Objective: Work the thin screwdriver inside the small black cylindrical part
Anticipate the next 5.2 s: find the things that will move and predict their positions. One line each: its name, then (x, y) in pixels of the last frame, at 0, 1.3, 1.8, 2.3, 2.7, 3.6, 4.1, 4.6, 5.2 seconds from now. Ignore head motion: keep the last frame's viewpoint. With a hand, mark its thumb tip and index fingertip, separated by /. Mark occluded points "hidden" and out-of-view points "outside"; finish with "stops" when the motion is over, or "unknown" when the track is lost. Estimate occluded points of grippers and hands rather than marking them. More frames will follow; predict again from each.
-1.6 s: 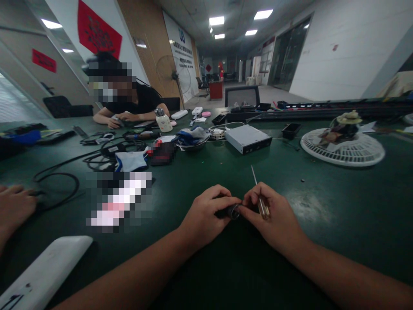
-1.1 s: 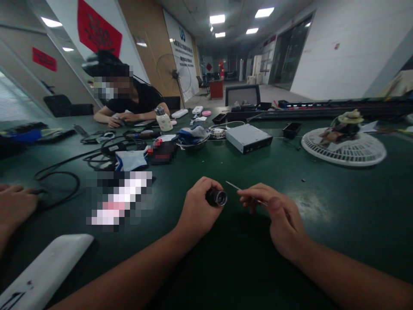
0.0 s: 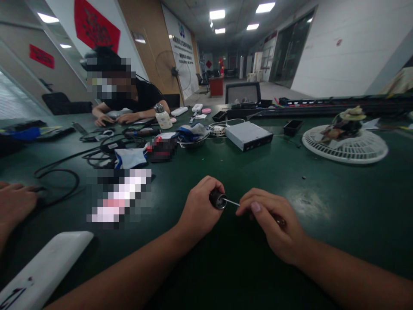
small black cylindrical part: (218, 200) (220, 201) (221, 199) (218, 195) (211, 185) (225, 206) (222, 204) (217, 198) (218, 200)
thin screwdriver with amber handle: (256, 212) (257, 211) (257, 215) (260, 208) (245, 211) (261, 195) (258, 192) (257, 215) (257, 220)
small round black insert: (221, 201) (224, 203) (225, 200) (226, 223) (229, 217) (235, 205) (226, 207) (220, 200) hidden
left hand: (218, 201)/(223, 197) (220, 202)/(226, 198) (222, 201)/(232, 193) (217, 198)/(230, 188) (215, 186)/(218, 175) (230, 210)/(233, 205) (224, 204)/(225, 199) (222, 199)/(219, 195) (223, 201)/(220, 197)
right hand: (251, 204)/(239, 220) (253, 203)/(245, 221) (248, 207)/(243, 222) (249, 203)/(250, 221) (235, 218)/(230, 217) (241, 208)/(253, 204) (243, 199)/(241, 191) (253, 210)/(235, 218) (249, 212)/(239, 229)

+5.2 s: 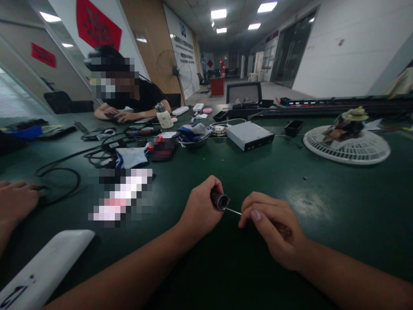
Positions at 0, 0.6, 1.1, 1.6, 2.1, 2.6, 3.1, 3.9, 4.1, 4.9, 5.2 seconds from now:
thin screwdriver with amber handle: (259, 220) (261, 216) (260, 223) (265, 223) (266, 220) (265, 221) (264, 218) (264, 219) (261, 225) (264, 217) (267, 196)
small round black insert: hidden hidden hidden hidden hidden hidden hidden hidden hidden (227, 204) (235, 210)
left hand: (224, 201)/(222, 197) (222, 203)/(222, 198) (223, 206)/(224, 200) (223, 207)/(225, 202) (223, 207)/(226, 202) (224, 207)/(226, 201) (223, 207)/(225, 201) (223, 206)/(225, 201) (222, 205)/(226, 202) (216, 199)/(231, 195) (217, 199)/(231, 187)
right hand: (251, 213)/(241, 230) (253, 208)/(244, 226) (254, 215)/(247, 235) (258, 211)/(253, 234) (258, 210)/(251, 230) (256, 211)/(254, 234) (254, 212)/(253, 232) (256, 211)/(252, 232) (250, 217)/(249, 237) (252, 207)/(256, 232) (251, 196)/(244, 197)

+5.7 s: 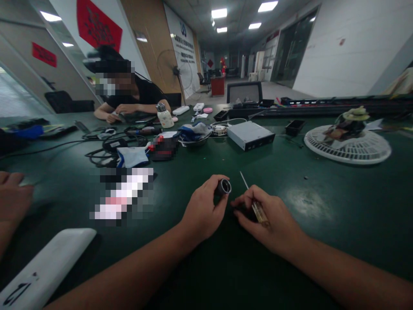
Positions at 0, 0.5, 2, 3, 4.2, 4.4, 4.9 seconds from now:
small black cylindrical part: (223, 188) (227, 200) (218, 196) (223, 203) stops
thin screwdriver with amber handle: (255, 203) (267, 195) (266, 200) (262, 221) (264, 217) (262, 223) (266, 218)
small round black insert: (235, 209) (239, 199) (221, 198) (225, 205) stops
left hand: (224, 194)/(229, 183) (228, 205)/(228, 195) (220, 199)/(227, 191) (223, 203)/(230, 203) (224, 202)/(234, 201) stops
right hand: (241, 215)/(249, 210) (243, 203)/(259, 201) (271, 198)/(244, 201) (247, 211)/(244, 231) (248, 211)/(248, 231) (245, 213)/(248, 234) (248, 211)/(249, 232)

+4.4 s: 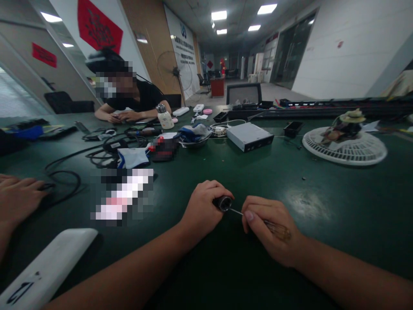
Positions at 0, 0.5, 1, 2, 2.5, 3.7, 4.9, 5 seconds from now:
small black cylindrical part: (223, 203) (223, 202) (222, 202) (223, 203) (219, 194) (232, 206) (221, 204) (221, 204)
thin screwdriver with amber handle: (260, 221) (263, 217) (258, 219) (257, 218) (250, 204) (260, 196) (261, 224) (263, 219)
small round black insert: (225, 204) (226, 203) (225, 204) hidden hidden (237, 207) (223, 207) hidden
left hand: (222, 203)/(233, 200) (223, 202)/(232, 201) (222, 203)/(233, 200) (219, 204)/(234, 200) (215, 200)/(221, 190) (230, 208)/(242, 202) (220, 204)/(222, 198) (220, 204)/(223, 198)
right hand: (244, 212)/(247, 232) (246, 209)/(247, 230) (243, 215)/(244, 234) (242, 215)/(243, 231) (242, 211)/(240, 209) (239, 207)/(250, 204) (251, 217)/(239, 232) (253, 213)/(243, 230)

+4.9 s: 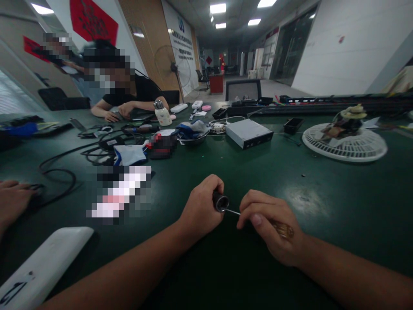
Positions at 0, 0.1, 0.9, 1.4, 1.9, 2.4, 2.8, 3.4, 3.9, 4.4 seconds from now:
right hand: (250, 215)/(238, 229) (252, 211)/(242, 227) (247, 218)/(241, 234) (249, 213)/(247, 232) (251, 210)/(248, 229) (248, 213)/(244, 227) (248, 211)/(245, 227) (249, 211)/(250, 230) (244, 218)/(242, 233) (241, 218)/(239, 231)

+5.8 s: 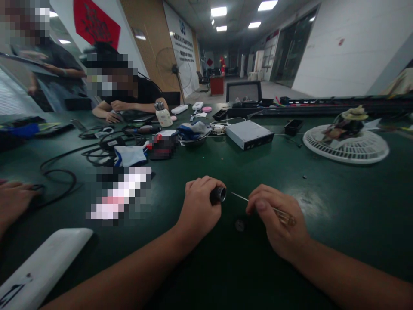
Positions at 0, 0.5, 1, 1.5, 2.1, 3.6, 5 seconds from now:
small black cylindrical part: (218, 195) (213, 186) (223, 199) (231, 210) (227, 205) (221, 203) (221, 203)
thin screwdriver with amber handle: (265, 208) (241, 213) (260, 199) (261, 197) (258, 191) (259, 221) (260, 220)
small round black insert: (239, 226) (237, 220) (235, 215) (234, 211) (229, 204) hidden hidden
left hand: (213, 198)/(225, 192) (210, 191)/(218, 186) (213, 202)/(225, 200) (224, 212)/(233, 213) (225, 211)/(232, 204) (227, 203)/(224, 199) (228, 204)/(225, 199)
right hand: (253, 201)/(248, 215) (241, 224)/(235, 223) (241, 209)/(250, 210) (239, 208)/(251, 208) (247, 196)/(239, 189) (249, 215)/(235, 228) (248, 213)/(240, 230)

